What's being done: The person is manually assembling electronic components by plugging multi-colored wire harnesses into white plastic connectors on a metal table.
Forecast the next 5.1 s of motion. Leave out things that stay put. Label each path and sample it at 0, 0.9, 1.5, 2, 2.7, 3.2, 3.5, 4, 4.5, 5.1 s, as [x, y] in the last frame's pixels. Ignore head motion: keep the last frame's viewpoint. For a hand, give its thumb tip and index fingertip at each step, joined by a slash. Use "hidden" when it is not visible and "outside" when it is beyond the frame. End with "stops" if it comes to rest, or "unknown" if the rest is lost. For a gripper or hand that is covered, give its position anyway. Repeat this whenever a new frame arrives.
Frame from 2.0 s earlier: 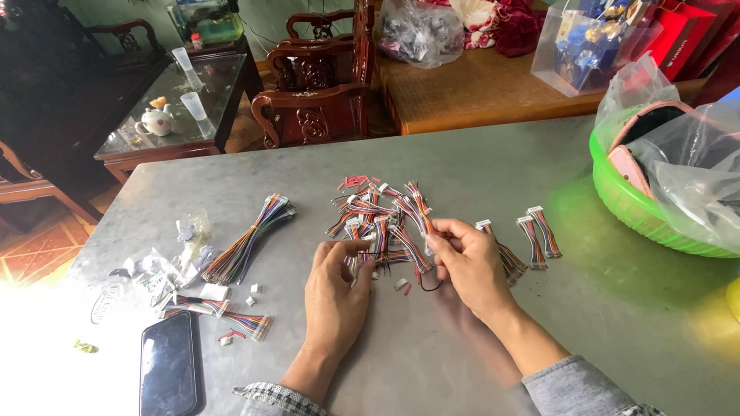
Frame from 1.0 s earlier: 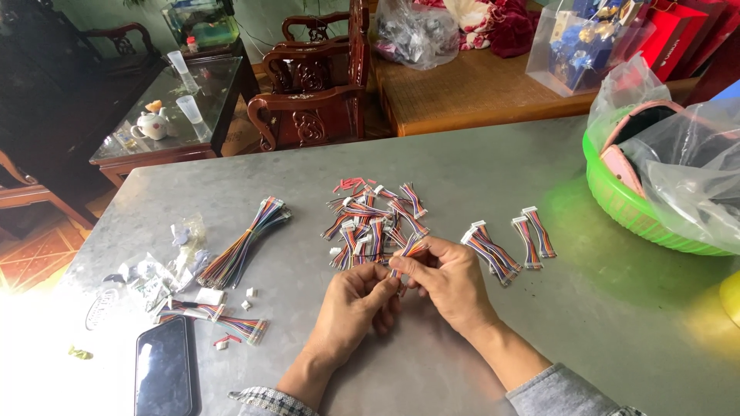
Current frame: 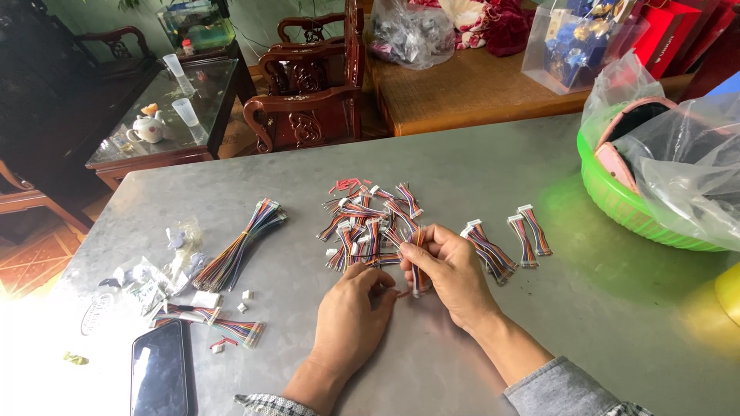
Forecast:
multi-colored wire harness: [416, 257] [412, 249] [406, 254] [401, 263] [400, 267] [393, 268] [395, 264] [404, 259] [406, 260] [398, 264]
white plastic connector: hidden [376, 313] [373, 263] [375, 262] [375, 265] [375, 267] [378, 268] stops
left hand: [393, 294]/[391, 289] [374, 303]/[382, 312] [374, 267]/[383, 254] [373, 266]/[381, 255] [373, 266]/[383, 258] [375, 268]/[383, 259] [377, 267]/[382, 264] [383, 273]/[384, 262] [382, 276]/[389, 257] [381, 267]/[384, 269]
right hand: [403, 246]/[410, 252] [400, 260]/[404, 258] [394, 268]/[400, 267] [392, 275]/[397, 277] [391, 278]/[397, 280] [387, 285]/[393, 283] [390, 272]/[395, 276] [392, 273]/[403, 271] [395, 277]/[407, 276] [391, 276]/[399, 276]

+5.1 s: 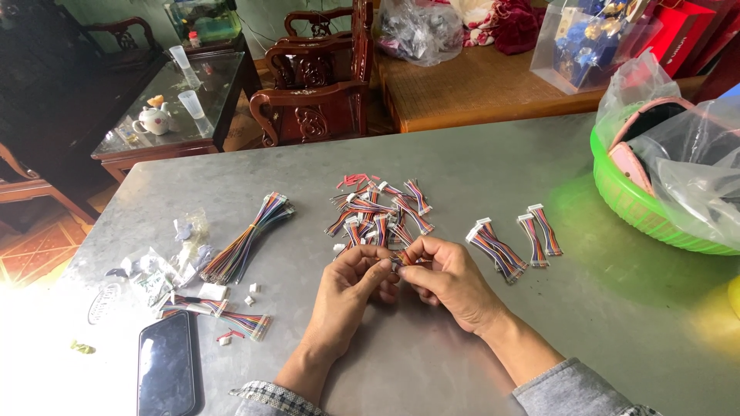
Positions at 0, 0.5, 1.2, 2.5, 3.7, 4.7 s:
left hand: [390, 261]/[393, 264] [393, 275]/[397, 256] [391, 271]/[393, 258] [396, 277]/[403, 256] [389, 269]/[398, 258] [384, 267]/[391, 259]

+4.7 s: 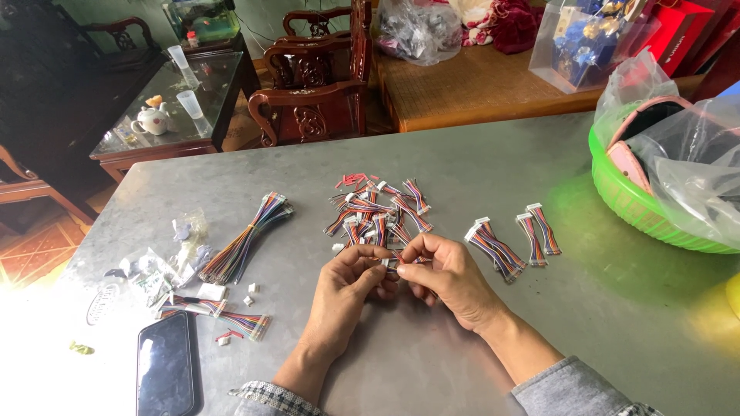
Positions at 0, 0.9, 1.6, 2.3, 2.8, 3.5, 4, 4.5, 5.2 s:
left hand: [383, 267]/[390, 259] [390, 275]/[394, 257] [389, 276]/[393, 260] [392, 264]/[392, 271] [388, 270]/[398, 256] [390, 271]/[397, 261] [391, 272]/[404, 259] [390, 272]/[404, 260] [355, 276]/[360, 242]
right hand: [400, 269]/[407, 266] [403, 272]/[418, 271] [396, 273]/[406, 270] [397, 271]/[409, 272] [401, 274]/[416, 273] [404, 265]/[413, 264] [405, 273]/[416, 278] [401, 274]/[413, 277] [444, 239]/[450, 243]

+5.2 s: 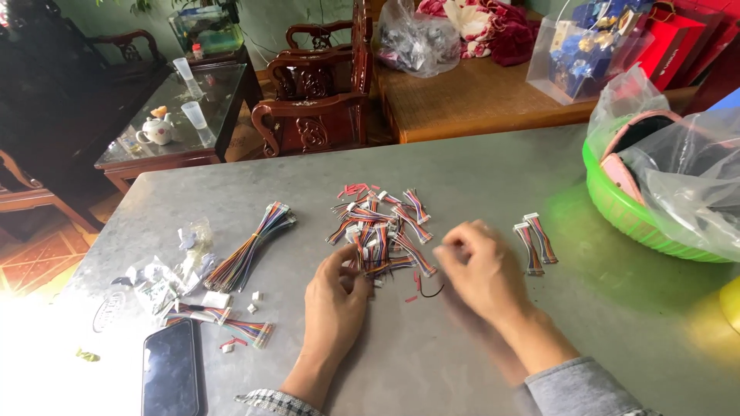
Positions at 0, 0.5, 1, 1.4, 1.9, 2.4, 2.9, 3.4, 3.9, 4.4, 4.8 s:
multi-colored wire harness: [415, 254] [415, 254] [415, 254] [415, 254] [415, 254] [419, 250] [420, 236] [412, 253] [416, 257] [427, 257] [428, 255]
left hand: [357, 284]/[362, 250] [358, 279]/[365, 259] [377, 283]/[374, 269] [335, 264]/[341, 251] [335, 264]/[338, 250] [357, 262]/[357, 259] [382, 274]/[385, 275] [383, 292]/[385, 300] [401, 284]/[399, 300] [368, 288]/[369, 281] [376, 298]/[371, 296]
right hand: [443, 248]/[450, 251] [434, 264]/[435, 248] [418, 270]/[416, 246] [421, 264]/[419, 246] [370, 323]/[362, 323] [433, 261]/[441, 266] [427, 250]/[431, 251] [395, 268]/[399, 274] [402, 260]/[411, 266] [415, 245]/[416, 253] [410, 253]/[415, 260]

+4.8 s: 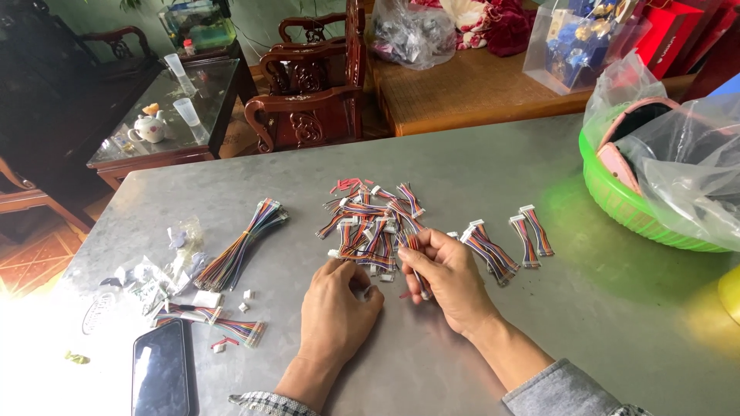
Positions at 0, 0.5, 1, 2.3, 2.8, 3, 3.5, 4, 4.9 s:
multi-colored wire harness: [414, 252] [395, 255] [401, 255] [395, 260] stops
left hand: [369, 295]/[365, 292] [374, 263]/[374, 259] [374, 265]/[380, 252] [371, 268]/[380, 257] [380, 273]/[382, 257] [380, 275]/[384, 256] [381, 275]/[385, 258] [381, 268]/[383, 267] [387, 278]/[388, 261]
right hand: [402, 249]/[407, 255] [388, 267]/[396, 269] [392, 269]/[400, 267] [389, 270]/[394, 274] [394, 272]/[404, 269] [395, 275]/[407, 272] [390, 275]/[400, 274] [389, 272]/[399, 275] [395, 278]/[408, 275]

